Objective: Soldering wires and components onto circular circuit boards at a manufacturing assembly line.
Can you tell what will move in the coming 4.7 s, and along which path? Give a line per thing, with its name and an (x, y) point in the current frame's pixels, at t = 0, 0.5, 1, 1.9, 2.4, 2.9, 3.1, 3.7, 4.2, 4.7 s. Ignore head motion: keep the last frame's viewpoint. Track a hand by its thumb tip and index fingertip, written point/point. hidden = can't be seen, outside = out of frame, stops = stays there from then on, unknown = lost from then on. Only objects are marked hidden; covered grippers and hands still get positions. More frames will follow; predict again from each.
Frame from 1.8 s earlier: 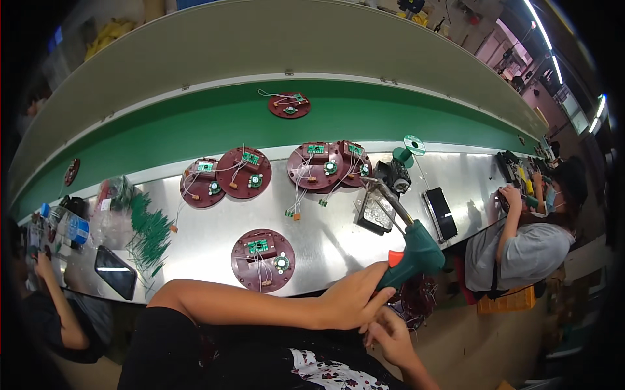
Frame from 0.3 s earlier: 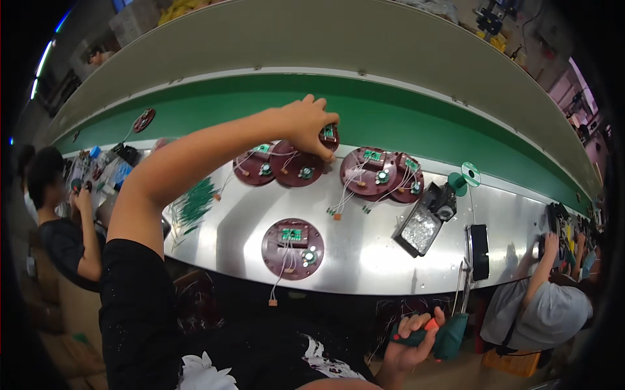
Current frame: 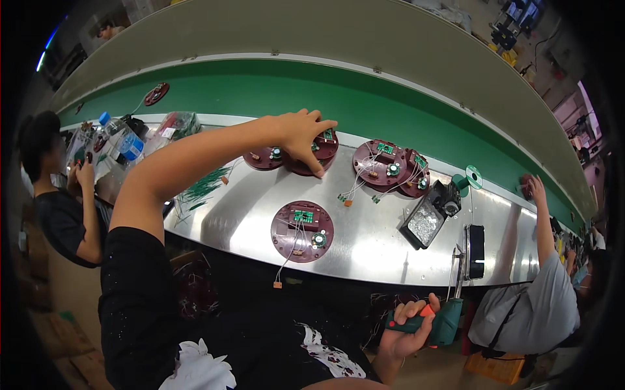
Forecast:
green soldering gun: (444, 320) (442, 321) (436, 316) (439, 315) (443, 293) (424, 303) (419, 302) (414, 286) (415, 278) (387, 274)
maroon circular circuit board: (320, 141) (308, 107) (262, 136) (244, 126) (132, 250) hidden hidden hidden hidden hidden
maroon circular circuit board: (307, 161) (303, 119) (261, 146) (228, 150) (135, 251) hidden hidden hidden hidden hidden
maroon circular circuit board: (266, 153) (266, 153) (266, 153) (266, 135) (143, 246) hidden hidden hidden hidden hidden
left hand: (318, 171)/(332, 125) (302, 141)/(323, 87) (281, 140)/(278, 106) (266, 131)/(269, 116) (117, 246)/(126, 239) (223, 245)/(220, 250) (233, 281)/(225, 273) (287, 217)/(287, 205) (316, 211)/(311, 208) (311, 220)/(305, 218)
right hand: (434, 314)/(433, 294) (431, 316)/(428, 298) (425, 310)/(421, 291) (430, 309)/(423, 288) (435, 289)/(420, 267) (417, 300)/(403, 273) (411, 307)/(398, 279) (400, 293)/(390, 274) (401, 285)/(389, 268) (372, 291)/(364, 267)

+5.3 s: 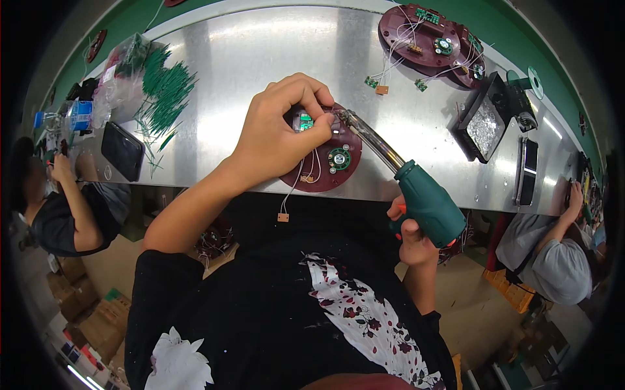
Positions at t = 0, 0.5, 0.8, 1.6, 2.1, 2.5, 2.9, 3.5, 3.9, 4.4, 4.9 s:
green soldering gun: (426, 198) (437, 201) (442, 200) (452, 205) (453, 200) (466, 202) (467, 203) (452, 206) (442, 196) (445, 193) (448, 193)
maroon circular circuit board: (321, 148) (320, 148) (320, 150) (267, 42) outside stops
maroon circular circuit board: (161, 0) (161, 0) (161, 0) (161, 0) outside (281, 26) (286, 111) stops
left hand: (327, 124)/(317, 121) (328, 124)/(316, 120) (325, 123)/(312, 120) (312, 72)/outside outside (270, 15)/outside (197, 107)/(186, 99) (182, 88)/(177, 85) (254, 81)/(250, 78) (176, 69)/(173, 64) (217, 67)/(216, 62)
right hand: (399, 216)/(398, 201) (420, 230)/(408, 184) (426, 231)/(411, 185) (437, 229)/(421, 188) (441, 225)/(423, 185) (458, 228)/(437, 187) (455, 231)/(432, 186) (439, 236)/(422, 185) (423, 227)/(406, 176) (430, 220)/(409, 170) (433, 220)/(410, 171)

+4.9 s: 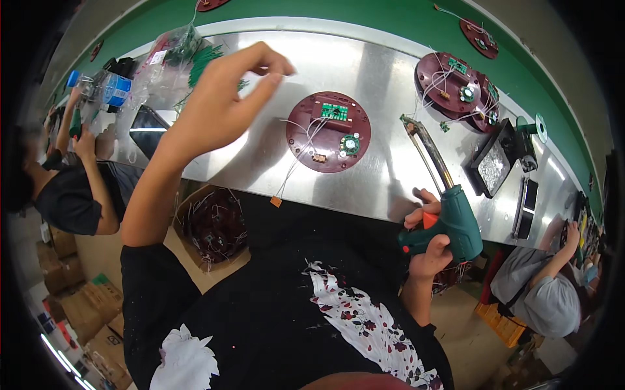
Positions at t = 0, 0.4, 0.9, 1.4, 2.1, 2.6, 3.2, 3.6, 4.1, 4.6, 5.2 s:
green soldering gun: (458, 220) (448, 221) (431, 223) (420, 220) (447, 221) (455, 220) (459, 220) (460, 222) (465, 220) (465, 219) (464, 225)
maroon circular circuit board: (328, 132) (335, 139) (338, 161) (338, 160) (341, 159) (343, 159) (347, 159) (347, 159) (338, 151) (342, 153) (342, 162)
left hand: (282, 80)/(280, 75) (335, 129)/(333, 119) (339, 144)/(340, 130) (335, 143)/(336, 132) (336, 142)/(337, 129) (348, 130)/(346, 119) (317, 109)/(314, 100) (353, 159)/(358, 149) (339, 134)/(343, 125) (355, 135)/(356, 127) (357, 141)/(351, 139)
right hand: (445, 241)/(426, 200) (434, 243)/(416, 202) (414, 240)/(410, 200) (397, 234)/(395, 217) (432, 242)/(417, 204) (445, 241)/(422, 207) (450, 241)/(425, 208) (449, 239)/(425, 205) (454, 241)/(430, 203) (454, 239)/(432, 202) (452, 247)/(431, 205)

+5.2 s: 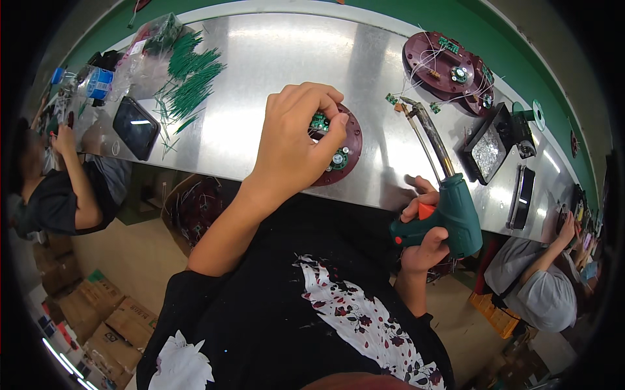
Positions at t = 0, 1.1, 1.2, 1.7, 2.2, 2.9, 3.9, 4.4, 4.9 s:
green soldering gun: (458, 213) (426, 202) (425, 202) (425, 204) (433, 205) (459, 214) (462, 245) (448, 259) (477, 246)
maroon circular circuit board: (324, 143) (324, 147) (324, 147) (323, 148) (323, 148) (330, 149) (336, 175) hidden hidden
maroon circular circuit board: (472, 28) (472, 28) (472, 28) (472, 28) (472, 28) (472, 28) (472, 28) (472, 28) outside
left hand: (340, 121)/(333, 119) (337, 124)/(328, 122) (337, 124)/(328, 122) (336, 126)/(328, 123) (333, 126)/(326, 123) (335, 126)/(326, 121) (318, 180)/(343, 115) (450, 17)/outside (451, 14)/outside
right hand: (445, 236)/(422, 190) (402, 226)/(407, 186) (402, 226)/(407, 187) (399, 225)/(404, 188) (410, 230)/(405, 195) (442, 241)/(427, 190) (442, 239)/(448, 222) (420, 253)/(441, 238) (459, 254)/(453, 226)

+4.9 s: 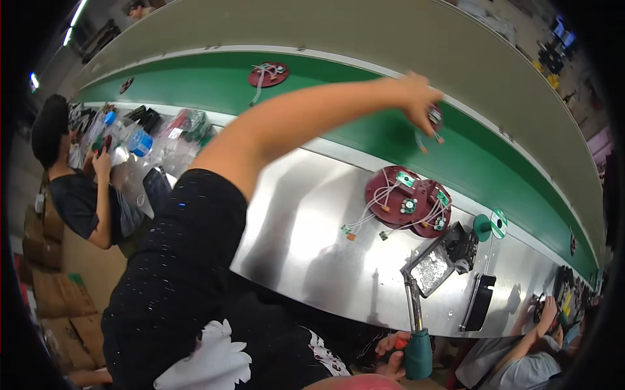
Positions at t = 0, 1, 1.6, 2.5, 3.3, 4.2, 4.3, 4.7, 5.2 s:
green soldering gun: (418, 349) (410, 345) (404, 337) (380, 319) (353, 307) (358, 307) (366, 309) (372, 312) (382, 314)
maroon circular circuit board: (428, 117) (292, 148) (280, 249) (280, 249) (287, 250) (291, 252) (290, 252) (293, 256) (294, 259)
maroon circular circuit board: (269, 74) (284, 158) stops
left hand: (427, 140)/(438, 102) (288, 169)/(307, 112) (262, 236)/(268, 198) (261, 214)/(261, 206) (296, 234)/(295, 223) (297, 237)/(294, 226) (297, 237)/(293, 227) (299, 239)/(296, 228) (284, 245)/(285, 234)
right hand: (396, 355)/(400, 332) (388, 342)/(396, 326) (385, 333)/(389, 317) (359, 333)/(364, 301) (328, 320)/(340, 296) (333, 321)/(341, 296) (343, 324)/(346, 297) (351, 328)/(352, 296) (363, 333)/(363, 296)

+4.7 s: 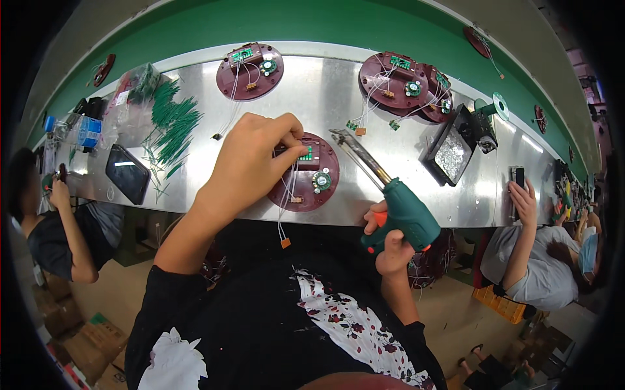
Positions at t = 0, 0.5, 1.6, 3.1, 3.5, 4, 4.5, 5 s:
green soldering gun: (409, 212) (420, 211) (393, 220) (407, 218) (419, 217) (422, 217) (434, 215) (429, 223)
maroon circular circuit board: (302, 172) (305, 174) (305, 176) (308, 177) (311, 177) (310, 176) (312, 177) (315, 180)
left hand: (301, 150)/(294, 138) (285, 164)/(283, 148) (284, 164)/(280, 158) (289, 164)/(283, 158) (303, 156)/(297, 149) (294, 160)/(288, 154) (322, 149)/(318, 143) (324, 161)/(313, 160)
right hand: (396, 235)/(378, 200) (411, 237)/(390, 197) (375, 245)/(371, 214) (392, 245)/(377, 213) (413, 245)/(382, 213) (417, 244)/(382, 214) (431, 243)/(392, 211) (421, 248)/(398, 212)

